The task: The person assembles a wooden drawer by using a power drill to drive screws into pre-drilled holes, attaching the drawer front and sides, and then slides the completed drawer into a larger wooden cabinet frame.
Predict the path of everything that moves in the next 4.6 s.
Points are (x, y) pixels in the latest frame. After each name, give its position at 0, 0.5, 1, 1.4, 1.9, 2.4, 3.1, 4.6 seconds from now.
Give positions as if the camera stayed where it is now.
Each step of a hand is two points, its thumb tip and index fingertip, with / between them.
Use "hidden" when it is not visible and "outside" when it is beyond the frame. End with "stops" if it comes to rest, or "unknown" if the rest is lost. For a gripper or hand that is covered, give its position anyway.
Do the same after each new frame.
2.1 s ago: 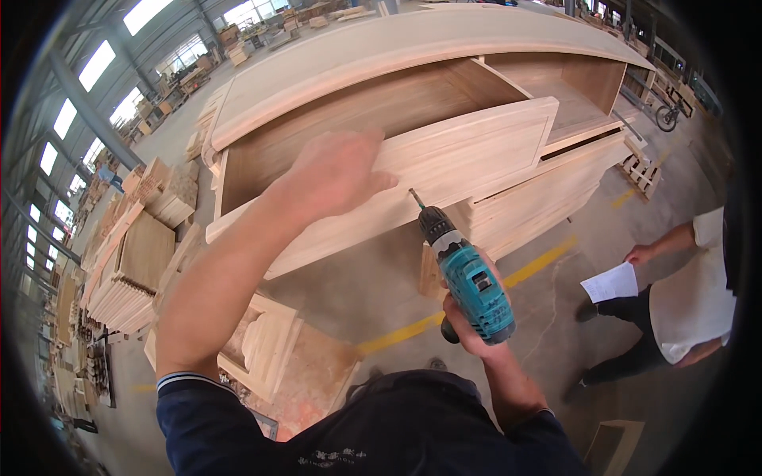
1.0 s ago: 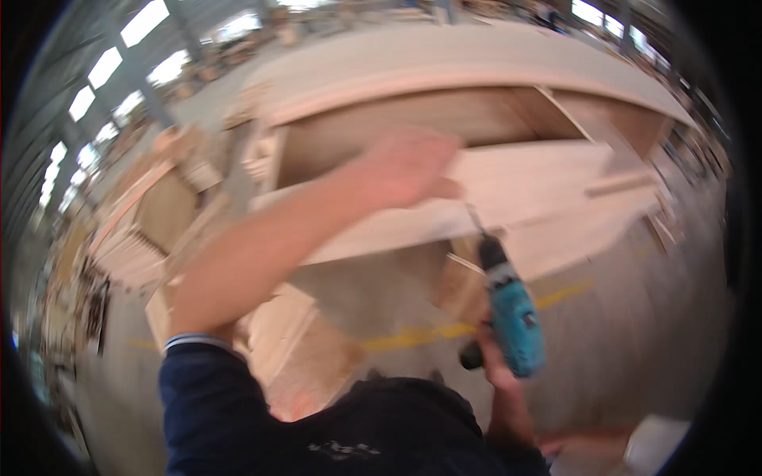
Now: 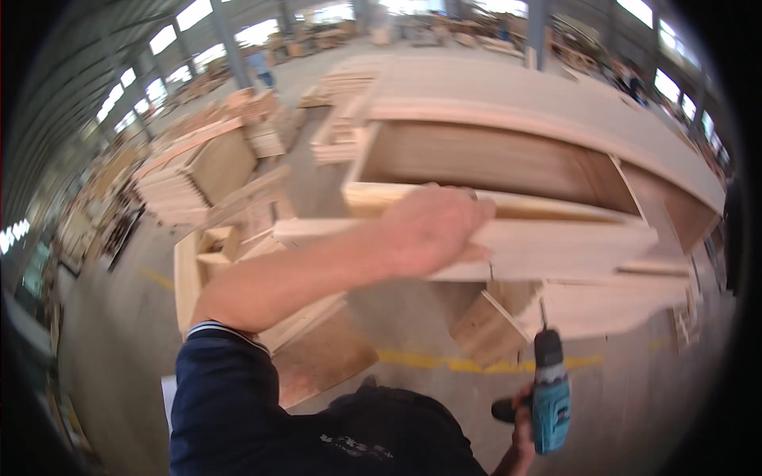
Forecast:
teal cordless drill: (549, 402) (405, 375) (341, 364) (326, 363) (326, 363) (326, 363) (326, 363) hidden
grooved wooden drawer front panel: (482, 250) (388, 300) (263, 283) (259, 322) (253, 316) (219, 354) (215, 324) (188, 284)
long dark screw: (491, 271) (336, 347) (246, 346) (250, 333) (266, 338) hidden hidden hidden
left hand: (481, 254)/(465, 225) (300, 360)/(268, 343) (219, 356)/(210, 361) (235, 343)/(224, 354) (236, 337)/(226, 348) (210, 381)/(206, 388) (199, 348)/(203, 347) (428, 241)/(426, 185)
right hand: (514, 403)/(532, 381) (417, 384)/(401, 356) (351, 364)/(328, 352) (293, 345)/(295, 339) (262, 338)/(267, 341) (221, 254)/(225, 259) (222, 329)/(227, 333) (338, 363)/(326, 343)

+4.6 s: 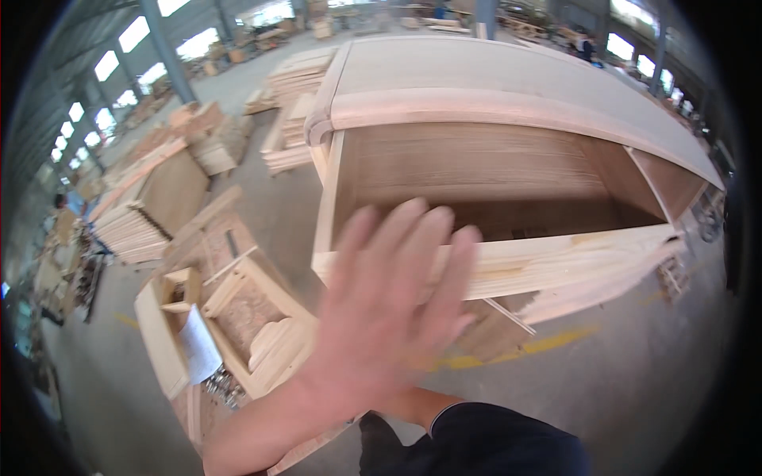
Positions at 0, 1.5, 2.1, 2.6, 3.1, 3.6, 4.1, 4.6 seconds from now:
teal cordless drill: hidden (546, 311) hidden hidden hidden hidden (290, 313) (255, 314)
wooden drawer box frame: hidden (510, 263) (511, 304) (452, 433) (352, 452) (211, 383) (235, 370) (256, 378)
thin wooden drawer bottom panel: hidden (517, 208) (519, 250) (473, 409) (294, 408) (259, 372) (247, 358) (257, 370)
left hand: (449, 313)/(445, 240) (545, 360)/(522, 337) (566, 411)/(552, 405) outside outside outside (222, 447)/(244, 443) (227, 434)/(243, 425)
right hand: (338, 405)/(320, 387) (568, 278)/(548, 269) unknown

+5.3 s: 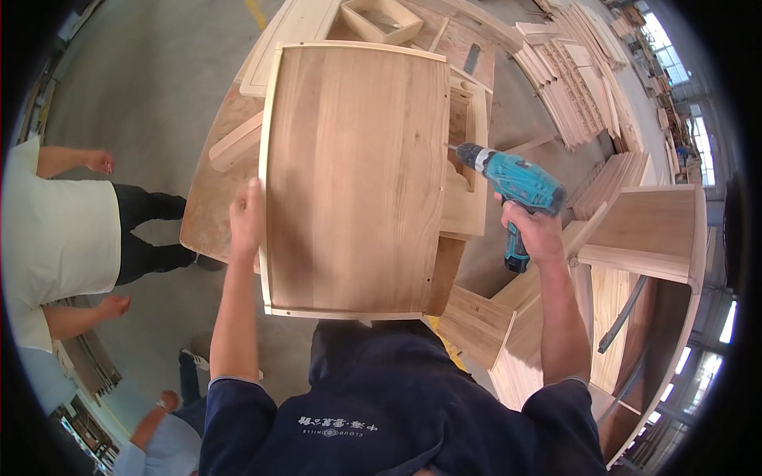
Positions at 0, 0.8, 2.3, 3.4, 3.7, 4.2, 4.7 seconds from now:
teal cordless drill: (518, 182) (504, 95) (499, 71) (474, 337) (470, 331) (472, 328) (464, 326)
left hand: (263, 182)/(266, 183) (442, 118)/(432, 89) (438, 108)/(435, 96) (438, 270)/(450, 271) (427, 269)/(438, 269) (413, 272)/(420, 270) (415, 284)/(420, 283)
right hand: (509, 203)/(504, 190) (498, 123)/(496, 119) (491, 105)/(495, 109) (448, 354)/(470, 331) (434, 347)/(460, 318) (434, 337)/(454, 313) (434, 353)/(459, 321)

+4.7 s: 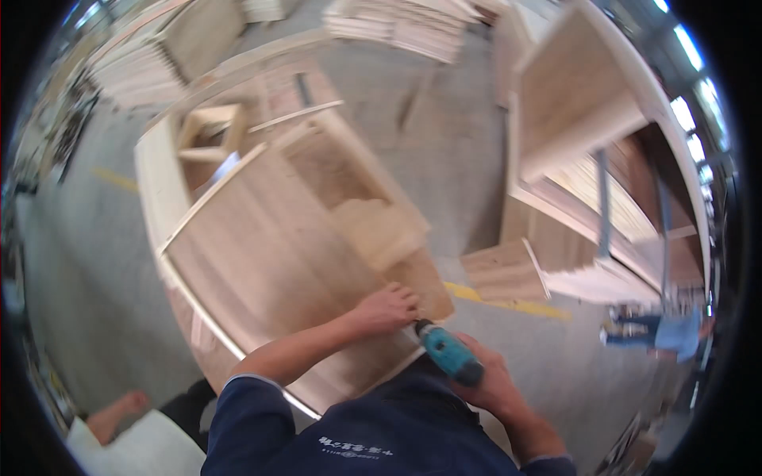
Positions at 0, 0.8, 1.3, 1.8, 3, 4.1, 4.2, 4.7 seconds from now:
teal cordless drill: (449, 352) (439, 241) (324, 186) (344, 190) stops
wooden drawer box frame: (292, 280) (292, 280) (282, 287) (288, 295) (398, 428) (238, 347) (267, 378) (373, 447)
thin wooden drawer bottom panel: (292, 280) (292, 280) (283, 285) (294, 292) (464, 309) (509, 346) (512, 347) (499, 280)
left hand: (406, 322)/(410, 317) (197, 124)/(187, 121) (235, 346)/(233, 335) (245, 364)/(244, 335) outside (110, 381)/(91, 339) (136, 420)/(112, 387) outside
right hand: (451, 378)/(451, 338) (441, 263)/(440, 235) (350, 194)/(330, 173) (364, 253)/(364, 253) (511, 299)/(502, 307) (520, 345)/(523, 340) (521, 340)/(522, 330) (501, 292)/(501, 287)

